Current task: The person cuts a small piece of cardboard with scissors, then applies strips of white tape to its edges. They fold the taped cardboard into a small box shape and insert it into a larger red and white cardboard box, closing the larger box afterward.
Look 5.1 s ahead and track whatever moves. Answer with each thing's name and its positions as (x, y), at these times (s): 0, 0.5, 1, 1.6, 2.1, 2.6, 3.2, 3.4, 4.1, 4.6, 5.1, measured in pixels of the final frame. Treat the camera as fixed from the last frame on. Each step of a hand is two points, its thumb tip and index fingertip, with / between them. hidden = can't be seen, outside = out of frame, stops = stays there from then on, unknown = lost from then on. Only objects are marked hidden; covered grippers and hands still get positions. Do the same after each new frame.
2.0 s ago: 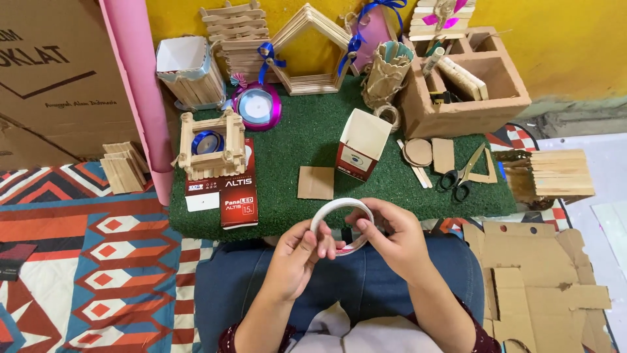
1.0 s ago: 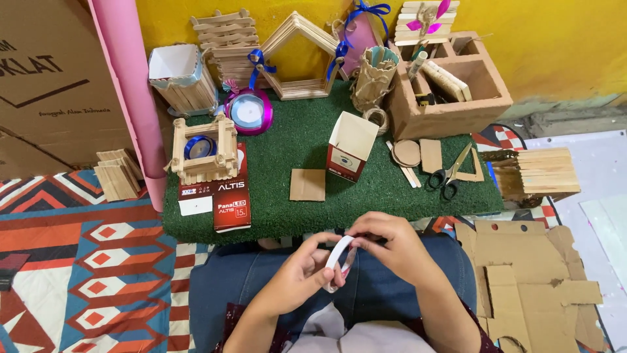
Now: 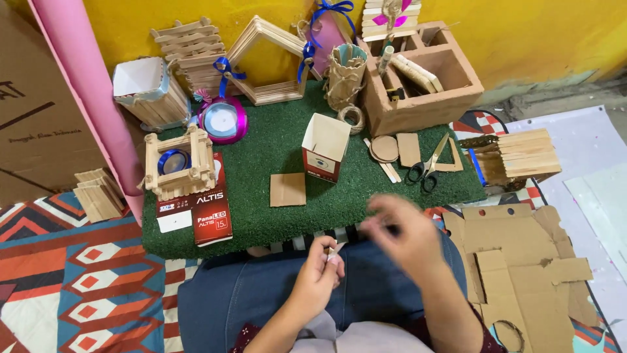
white tape roll: (333, 254) (320, 250) (320, 259) (312, 255) (310, 257) (314, 261) (313, 263) (314, 261) (315, 257) (308, 251) (303, 253)
black-handled scissors: (428, 168) (429, 167) (469, 187) (358, 249) (349, 249) (346, 249) (345, 250) (343, 250) (349, 245) stops
left hand: (336, 261)/(338, 246) (316, 252)/(321, 232) (315, 255)/(315, 228) (307, 249)/(307, 221) (306, 253)/(313, 226) (312, 255)/(317, 229) (311, 257)/(316, 231) (310, 258)/(316, 231) (310, 256)/(318, 247) (312, 261)/(318, 229) (302, 254)/(302, 224)
right hand: (367, 227)/(372, 205) (421, 176)/(439, 172) (461, 208)/(457, 184) (373, 299)/(363, 254) (361, 288)/(362, 254) (361, 285)/(366, 252) (361, 285)/(369, 253) (356, 291)/(363, 254) (361, 282)/(365, 244) (362, 282)/(366, 242) (360, 281)/(362, 238)

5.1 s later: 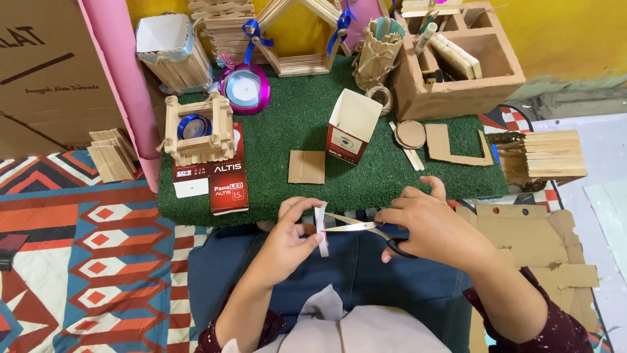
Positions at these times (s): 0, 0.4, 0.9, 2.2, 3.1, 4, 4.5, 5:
white tape roll: (322, 233) (333, 237) (336, 244) (304, 245) (296, 229) hidden hidden hidden
black-handled scissors: (368, 227) (370, 230) (370, 237) (386, 166) (391, 170) stops
small cardboard square: (307, 167) (307, 167) (307, 167) (307, 167) (307, 167) (309, 183) stops
short white tape strip: hidden hidden hidden (307, 208) (285, 155) (299, 180) stops
left hand: (321, 234)/(324, 203) (326, 236)/(327, 207) (333, 241)/(337, 213) (300, 233)/(305, 200) (303, 223)/(292, 194) (306, 221)/(305, 192) stops
right hand: (379, 266)/(384, 223) (380, 268)/(385, 229) (383, 270)/(393, 239) (391, 192)/(398, 175) (311, 183)/(299, 152) (306, 167)/(304, 168) stops

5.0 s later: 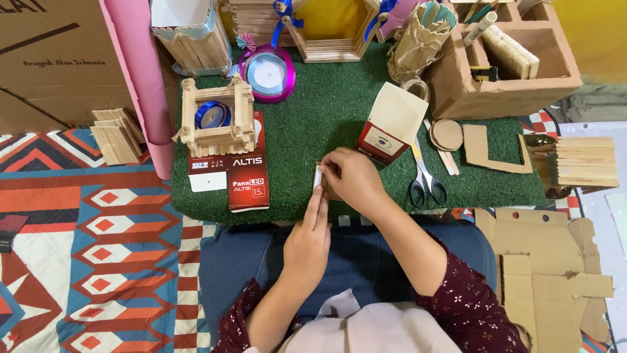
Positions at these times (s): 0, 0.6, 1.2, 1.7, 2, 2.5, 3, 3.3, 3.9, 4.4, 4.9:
white tape roll: hidden hidden hidden (319, 233) (326, 241) (344, 250) (354, 248) (361, 248) (357, 259) (351, 249) (357, 244)
black-handled scissors: (423, 176) (423, 176) (423, 176) (423, 176) (423, 176) (423, 176) (423, 176) (423, 176) (422, 173) (424, 179) (414, 245)
left hand: (326, 223)/(326, 194) (325, 221)/(327, 193) (324, 221)/(327, 193) (326, 224)/(313, 192) (341, 240)/(307, 202) (339, 264)/(336, 224) (358, 258)/(357, 223) (359, 256)/(355, 221) (350, 243)/(356, 224) (343, 238)/(346, 210) (354, 231)/(355, 203)
right hand: (326, 170)/(324, 168) (325, 172)/(326, 172) (319, 178)/(325, 159) (350, 165)/(348, 167) (340, 246)/(339, 225) (348, 264)/(346, 232) (363, 251)/(363, 241) (370, 237)/(371, 229) (421, 188)/(436, 182) (437, 203)/(429, 184) (405, 286)/(405, 241)

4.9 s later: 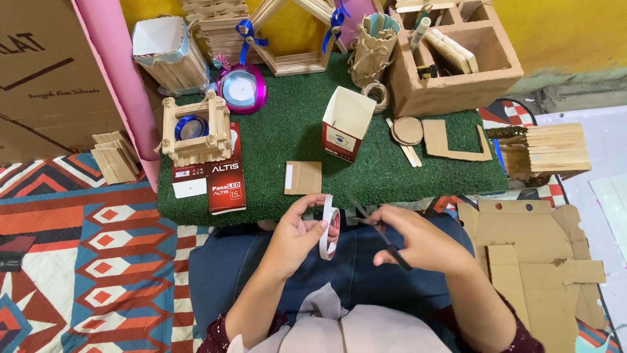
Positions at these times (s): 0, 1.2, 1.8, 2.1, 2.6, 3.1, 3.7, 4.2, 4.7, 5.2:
white tape roll: (329, 233) (327, 238) (320, 244) (304, 244) (306, 238) (317, 237) (314, 227) hidden hidden hidden
black-handled scissors: (377, 229) (358, 229) (372, 217) (404, 179) (386, 162) stops
short white tape strip: hidden hidden (318, 214) (299, 210) (306, 208) (316, 209) (318, 192) (321, 178) stops
left hand: (325, 222)/(325, 196) (328, 232)/(333, 197) (315, 245)/(320, 207) (296, 221)/(297, 201) (306, 224)/(303, 198) (318, 226)/(318, 200) (307, 223)/(289, 191) (306, 217)/(309, 193) (308, 216)/(314, 187) (311, 214)/(321, 186)
right hand: (370, 267)/(372, 228) (370, 264)/(375, 232) (381, 259)/(383, 212) (397, 199)/(418, 182) (395, 178)/(400, 165) (326, 209)/(324, 202) (328, 187)/(324, 186) (331, 169)/(328, 174) stops

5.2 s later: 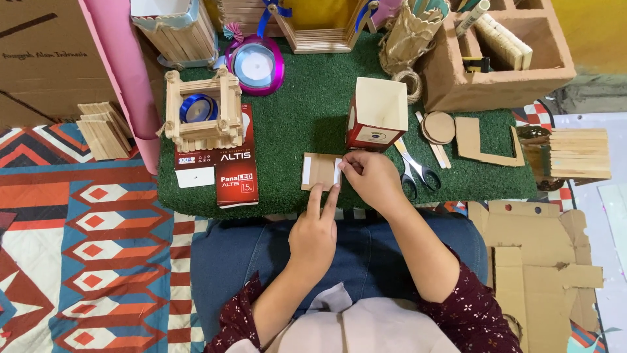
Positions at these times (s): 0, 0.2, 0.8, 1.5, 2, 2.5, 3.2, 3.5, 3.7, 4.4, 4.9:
white tape roll: hidden hidden hidden hidden (327, 224) (324, 232) (347, 222) (348, 221) (356, 221) (339, 241) (316, 225)
U-shaped cardboard scrap: (486, 154) (486, 154) (486, 154) (486, 154) (572, 198) (562, 221) (539, 273) stops
left hand: (325, 212)/(338, 183) (326, 211)/(337, 183) (325, 209)/(337, 184) (319, 214)/(337, 189) (326, 221)/(325, 195) (309, 234)/(309, 197) (347, 255)/(347, 215) (358, 250)/(352, 213) (364, 252)/(355, 207) (338, 234)/(342, 211) (315, 219)/(326, 191)
right hand: (349, 165)/(344, 165) (347, 167)/(345, 166) (341, 162)/(354, 161) (425, 173)/(423, 156) (553, 220)/(559, 223) (522, 227)/(524, 226) (352, 249)/(353, 221) (365, 242)/(362, 224) (368, 243)/(366, 225) (419, 186)/(426, 171) (432, 200)/(434, 179)

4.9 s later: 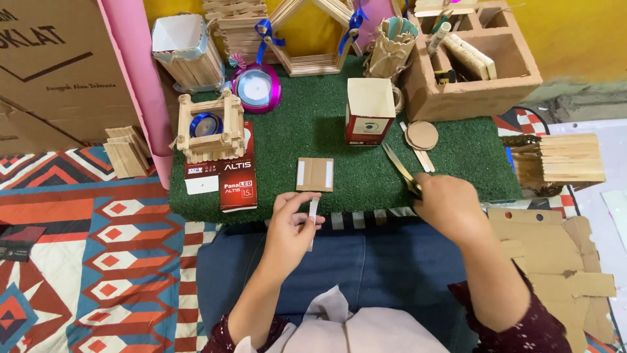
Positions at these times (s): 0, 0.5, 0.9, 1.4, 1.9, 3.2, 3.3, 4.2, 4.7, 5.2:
white tape roll: (312, 226) (322, 228) (328, 239) (332, 242) (334, 242) (338, 239) (339, 239) (327, 238) (330, 241) (339, 253)
black-handled scissors: (407, 176) (395, 231) (369, 237) (370, 238) (371, 240) (372, 235) (372, 235) (429, 213) (465, 173) (458, 172)
short white tape strip: hidden hidden hidden hidden hidden hidden hidden (333, 214) (327, 200) (344, 210)
left hand: (311, 221)/(320, 195) (322, 230)/(324, 197) (330, 237)/(336, 218) (330, 241)/(342, 221) (333, 246)/(350, 229) (340, 241)/(357, 215) (342, 241)/(358, 216) (328, 230)/(334, 214) (324, 223)/(327, 192) (338, 242)/(341, 206)
right hand: (422, 203)/(423, 184) (407, 280)/(406, 229) (382, 278)/(377, 232) (381, 279)/(378, 234) (382, 284)/(379, 237) (386, 265)/(376, 231) (389, 261)/(378, 231) (426, 249)/(440, 214) (449, 190)/(479, 176) (350, 220)/(347, 212)

